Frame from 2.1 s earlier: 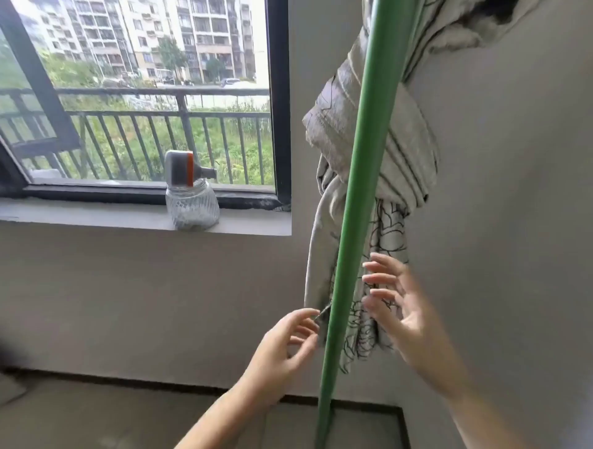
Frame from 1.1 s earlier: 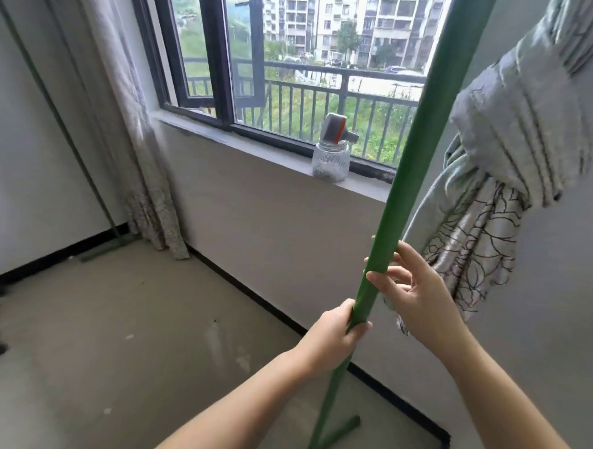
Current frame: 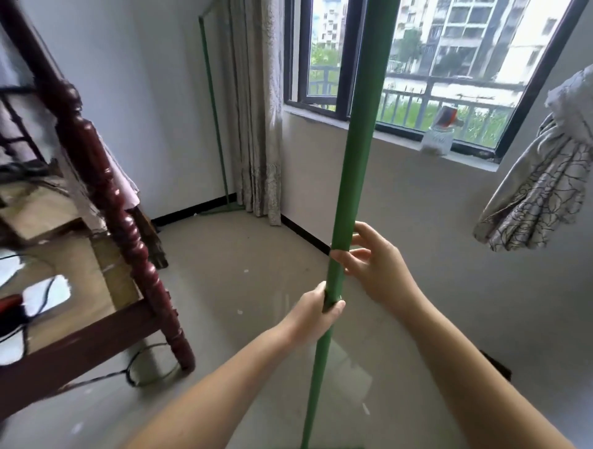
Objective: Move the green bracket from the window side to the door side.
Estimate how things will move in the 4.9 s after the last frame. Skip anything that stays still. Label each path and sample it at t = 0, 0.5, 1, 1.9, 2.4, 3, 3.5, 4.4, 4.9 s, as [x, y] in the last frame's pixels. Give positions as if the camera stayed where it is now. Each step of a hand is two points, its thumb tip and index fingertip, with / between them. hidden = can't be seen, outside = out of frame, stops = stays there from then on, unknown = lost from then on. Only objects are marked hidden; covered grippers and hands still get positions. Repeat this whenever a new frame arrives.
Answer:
green pipe clothes rack (bracket): [347, 208] outside hidden hidden hidden hidden hidden [158, 305] [158, 305]
left hand: [342, 302]/[337, 301] [101, 434]/[93, 436] outside unknown
right hand: [331, 253]/[334, 234] outside unknown

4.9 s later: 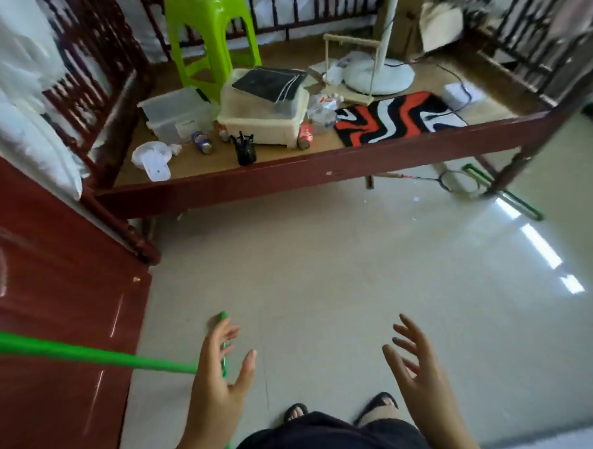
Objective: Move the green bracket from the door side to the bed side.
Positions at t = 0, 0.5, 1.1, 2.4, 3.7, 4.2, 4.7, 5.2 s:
green pipe clothes rack (bracket): [116, 359] [116, 359] [116, 359] [116, 359] outside outside outside outside
left hand: [260, 356]/[239, 317] [448, 299]/[445, 265] outside outside outside outside outside outside
right hand: [381, 352]/[392, 316] [578, 331]/outside outside outside outside outside outside outside

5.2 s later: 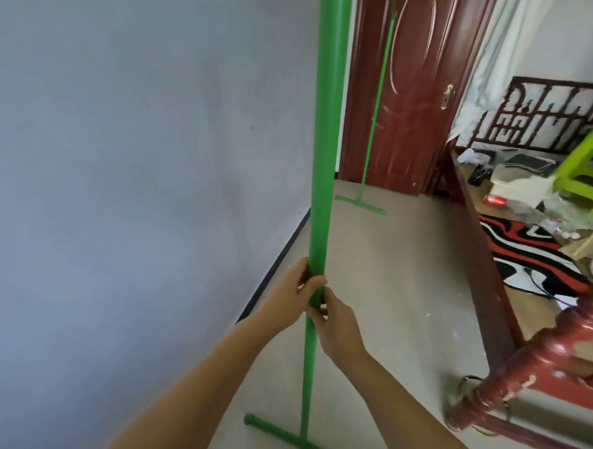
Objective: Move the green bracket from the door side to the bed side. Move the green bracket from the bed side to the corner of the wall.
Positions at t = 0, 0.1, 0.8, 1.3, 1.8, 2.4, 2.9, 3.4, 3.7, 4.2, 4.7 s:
green pipe clothes rack (bracket): [321, 218] [292, 235] outside hidden hidden [332, 171] stops
left hand: [323, 276]/[324, 278] [299, 284]/[298, 286] outside unknown
right hand: [305, 303]/[310, 294] [283, 313]/[286, 299] outside unknown

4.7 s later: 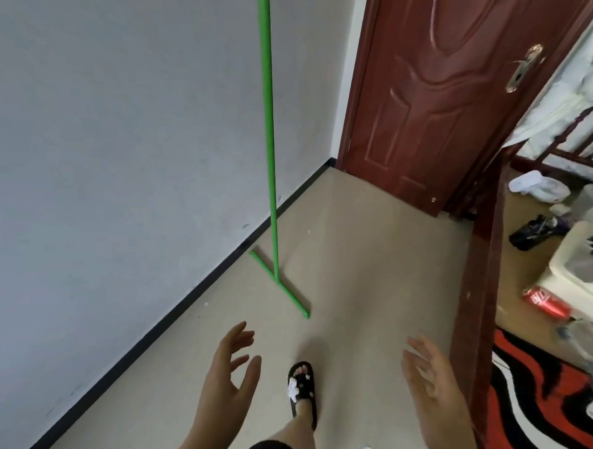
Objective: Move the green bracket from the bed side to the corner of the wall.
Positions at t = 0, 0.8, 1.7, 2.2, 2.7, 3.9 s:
green pipe clothes rack (bracket): [271, 176] [271, 176] [172, 91] [184, 78] [162, 75] [91, 25]
left hand: [259, 356]/[253, 326] [280, 139]/[271, 119] [271, 99]/[272, 89] [273, 99]/[277, 88] [276, 101]/[270, 98] [279, 101]/[272, 101]
right hand: [402, 362]/[411, 333] [308, 99]/[301, 89] [261, 61]/[261, 62] [259, 58]/[265, 60] [267, 61]/[270, 59] [282, 62]/[276, 61]

